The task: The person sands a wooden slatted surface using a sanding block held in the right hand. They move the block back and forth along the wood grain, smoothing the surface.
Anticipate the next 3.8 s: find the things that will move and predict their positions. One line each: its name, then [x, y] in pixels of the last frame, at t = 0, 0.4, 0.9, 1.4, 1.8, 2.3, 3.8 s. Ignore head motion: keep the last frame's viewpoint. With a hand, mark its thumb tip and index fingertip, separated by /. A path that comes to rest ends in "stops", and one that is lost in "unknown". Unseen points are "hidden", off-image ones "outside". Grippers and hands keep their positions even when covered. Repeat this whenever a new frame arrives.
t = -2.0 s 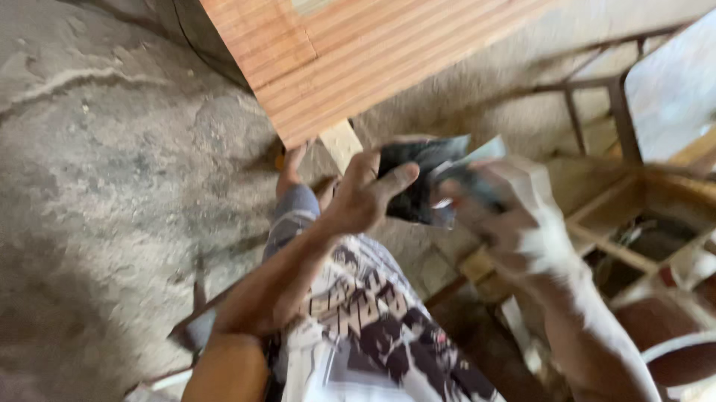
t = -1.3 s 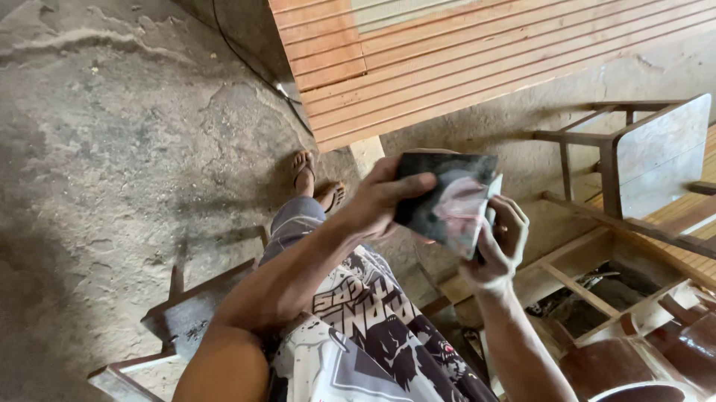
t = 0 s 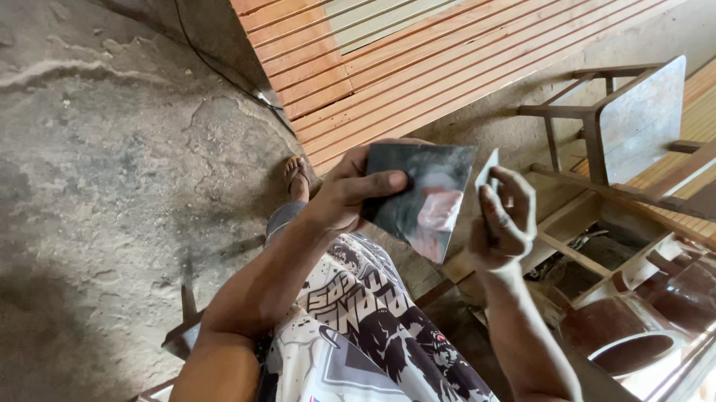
dark metal scraper plate with pink putty blob: [420, 198] [420, 166] [427, 172] [417, 180] [363, 139] [409, 196] [221, 203]
dark metal scraper plate: [488, 192] [460, 188] [497, 194] [486, 161] [440, 192] [454, 216] [330, 132]
left hand: [406, 176]/[429, 157] [414, 166]/[422, 146] [417, 152]/[431, 137] [407, 172]/[420, 150] [336, 131]/[343, 118] [391, 191]/[401, 158] [205, 198]/[215, 182]
right hand: [489, 203]/[486, 188] [443, 214]/[441, 186] [478, 220]/[471, 216] [483, 173]/[477, 162] [446, 205]/[413, 204] [436, 245]/[445, 208] [332, 149]/[303, 127]

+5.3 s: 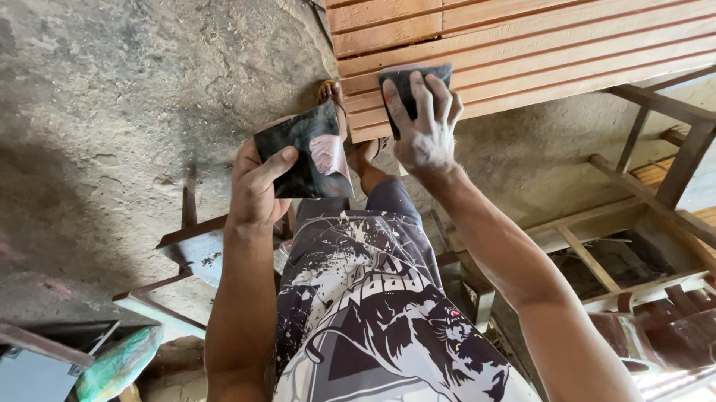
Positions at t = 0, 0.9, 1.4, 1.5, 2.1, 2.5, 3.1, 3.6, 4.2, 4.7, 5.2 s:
dark metal scraper plate with pink putty blob: [304, 155] [306, 154] [311, 151] [309, 156] [318, 193] [306, 198] [308, 199] [306, 195] [303, 204] stops
dark metal scraper plate: [415, 98] [416, 99] [396, 103] [387, 118] [438, 121] [429, 58] [413, 50] [414, 59] [454, 63] [420, 83] [411, 87]
left hand: [292, 150]/[300, 129] [292, 153]/[302, 126] [296, 151]/[302, 124] [298, 150]/[304, 126] [302, 184]/[320, 149] [291, 194]/[303, 163] [290, 197]/[302, 168] [290, 194]/[297, 161] [285, 203]/[294, 171] stops
right hand: [405, 122]/[387, 84] [405, 125]/[387, 85] [393, 126]/[374, 84] [397, 140]/[374, 101] [438, 120]/[413, 96] [451, 60]/[421, 49] [441, 49]/[405, 48] [443, 59]/[410, 53] [463, 75]/[435, 49] [417, 111]/[397, 70] [405, 113]/[388, 71]

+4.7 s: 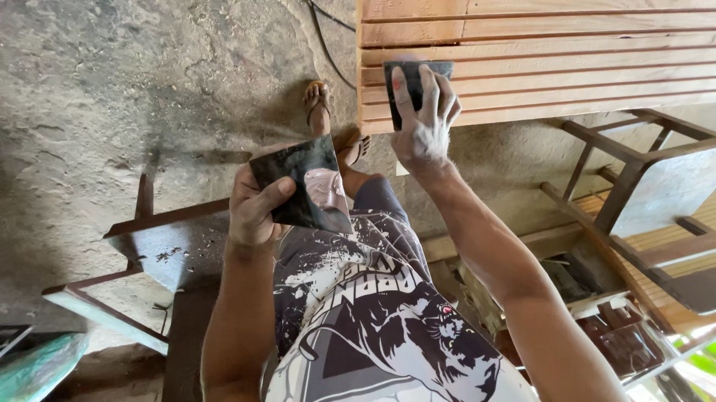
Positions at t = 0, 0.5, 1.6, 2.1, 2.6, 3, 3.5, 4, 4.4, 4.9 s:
dark metal scraper plate with pink putty blob: [303, 185] [305, 187] [370, 152] [412, 152] [394, 116] [311, 129] [311, 128] [356, 131] [428, 140] [383, 145]
dark metal scraper plate: [417, 92] [409, 93] [449, 153] [486, 195] [456, 208] [453, 104] [452, 104] [475, 120] [533, 126] [462, 105]
left hand: [289, 182]/[298, 152] [290, 183]/[298, 152] [362, 152]/[370, 125] [406, 143]/[420, 129] [397, 101]/[404, 91] [295, 118]/[307, 106] [293, 120]/[303, 105] [344, 119]/[356, 100] [423, 130]/[431, 118] [373, 134]/[379, 119]
right hand: [410, 117]/[398, 75] [400, 118]/[391, 74] [453, 184]/[452, 115] [463, 197]/[472, 166] [446, 230]/[440, 207] [448, 120]/[434, 87] [447, 121]/[435, 91] [466, 134]/[468, 101] [516, 145]/[520, 112] [445, 130]/[446, 91]

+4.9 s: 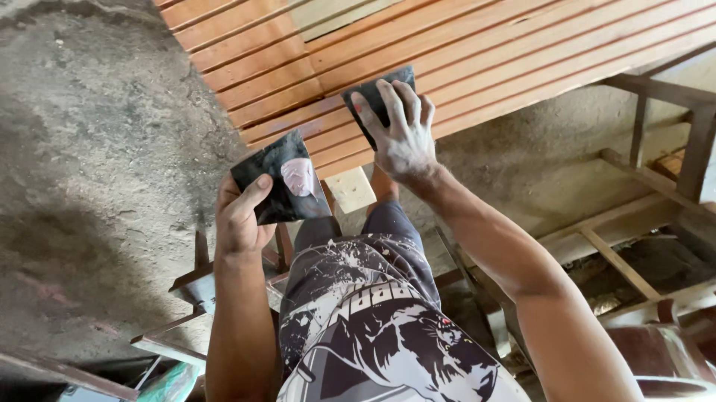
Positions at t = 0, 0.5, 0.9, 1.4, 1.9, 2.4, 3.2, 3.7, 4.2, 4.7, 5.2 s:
dark metal scraper plate with pink putty blob: [281, 181] [254, 192] [250, 187] [257, 189] [284, 171] [311, 167] [327, 167] [335, 165] [331, 173] [262, 197] [254, 185]
dark metal scraper plate: [383, 105] [392, 104] [385, 95] [399, 92] [427, 75] [453, 74] [463, 68] [468, 60] [513, 57] [326, 118] [458, 97]
left hand: [265, 175]/[269, 158] [236, 186]/[243, 166] [233, 189]/[240, 167] [240, 182]/[246, 163] [268, 168]/[272, 144] [294, 163]/[301, 143] [313, 164]/[320, 149] [323, 165]/[332, 148] [319, 168]/[327, 151] [245, 196]/[250, 174] [238, 181]/[243, 157]
right hand: [377, 133]/[355, 99] [383, 123]/[367, 90] [379, 119]/[358, 88] [393, 114]/[377, 86] [423, 106]/[403, 71] [442, 88]/[430, 58] [446, 91]/[437, 62] [460, 89]/[445, 62] [503, 79]/[502, 31] [326, 134]/[318, 97] [456, 110]/[443, 64]

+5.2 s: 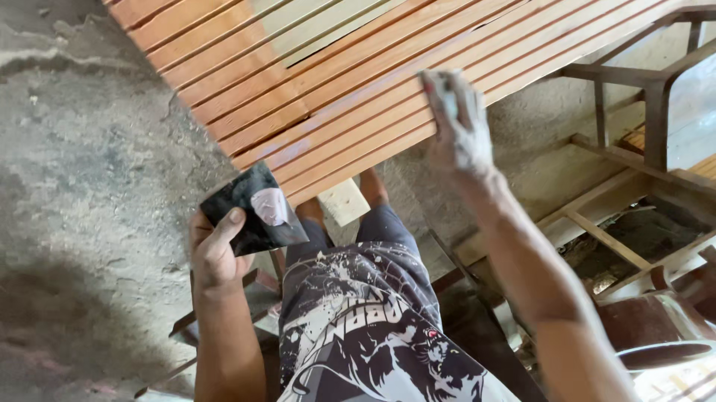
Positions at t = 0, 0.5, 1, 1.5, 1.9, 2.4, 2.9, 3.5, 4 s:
dark metal scraper plate with pink putty blob: [255, 211] [327, 184] [314, 184] [338, 164] [349, 174] [285, 150] [285, 189] [299, 191] [311, 186]
dark metal scraper plate: [442, 100] [450, 54] [449, 61] [467, 59] [436, 175] [441, 166] [427, 90] [445, 88] [428, 109]
left hand: [239, 209]/[241, 185] [311, 183]/[315, 163] [301, 181]/[305, 163] [326, 159]/[330, 132] [337, 165]/[347, 143] [275, 145]/[290, 137] [268, 186]/[273, 164] [285, 187]/[294, 165] [299, 183]/[306, 162]
right hand: [442, 113]/[424, 72] [443, 80]/[431, 44] [442, 83]/[432, 52] [463, 77]/[443, 37] [441, 195]/[417, 176] [450, 169]/[415, 168] [425, 105]/[403, 82] [437, 96]/[423, 65] [417, 122]/[404, 97]

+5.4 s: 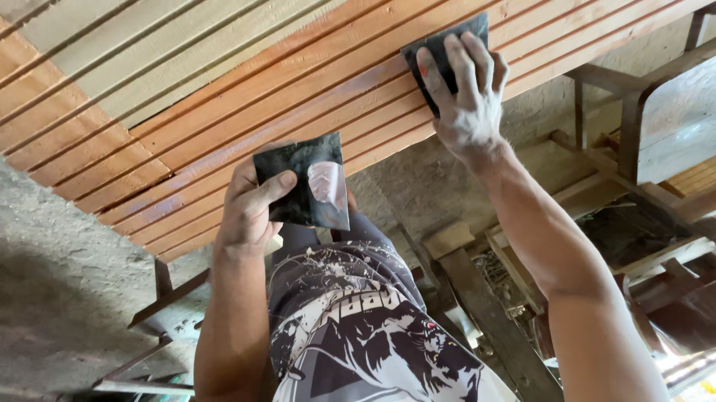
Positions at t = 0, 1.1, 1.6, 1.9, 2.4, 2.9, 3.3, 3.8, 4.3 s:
dark metal scraper plate with pink putty blob: [302, 181] [347, 165] [358, 171] [369, 172] [457, 129] [471, 139] [474, 131] [343, 146] [343, 132]
dark metal scraper plate: [447, 63] [480, 24] [494, 12] [510, 55] [543, 143] [574, 181] [547, 180] [476, 82] [474, 79]
left hand: [288, 178]/[300, 159] [337, 161]/[344, 134] [346, 167]/[349, 140] [355, 168]/[358, 139] [446, 133]/[445, 101] [465, 127]/[470, 109] [466, 107]/[473, 98] [329, 134]/[338, 120] [329, 126]/[337, 115]
right hand: [443, 92]/[426, 56] [528, 28]/[481, 16] outside unknown

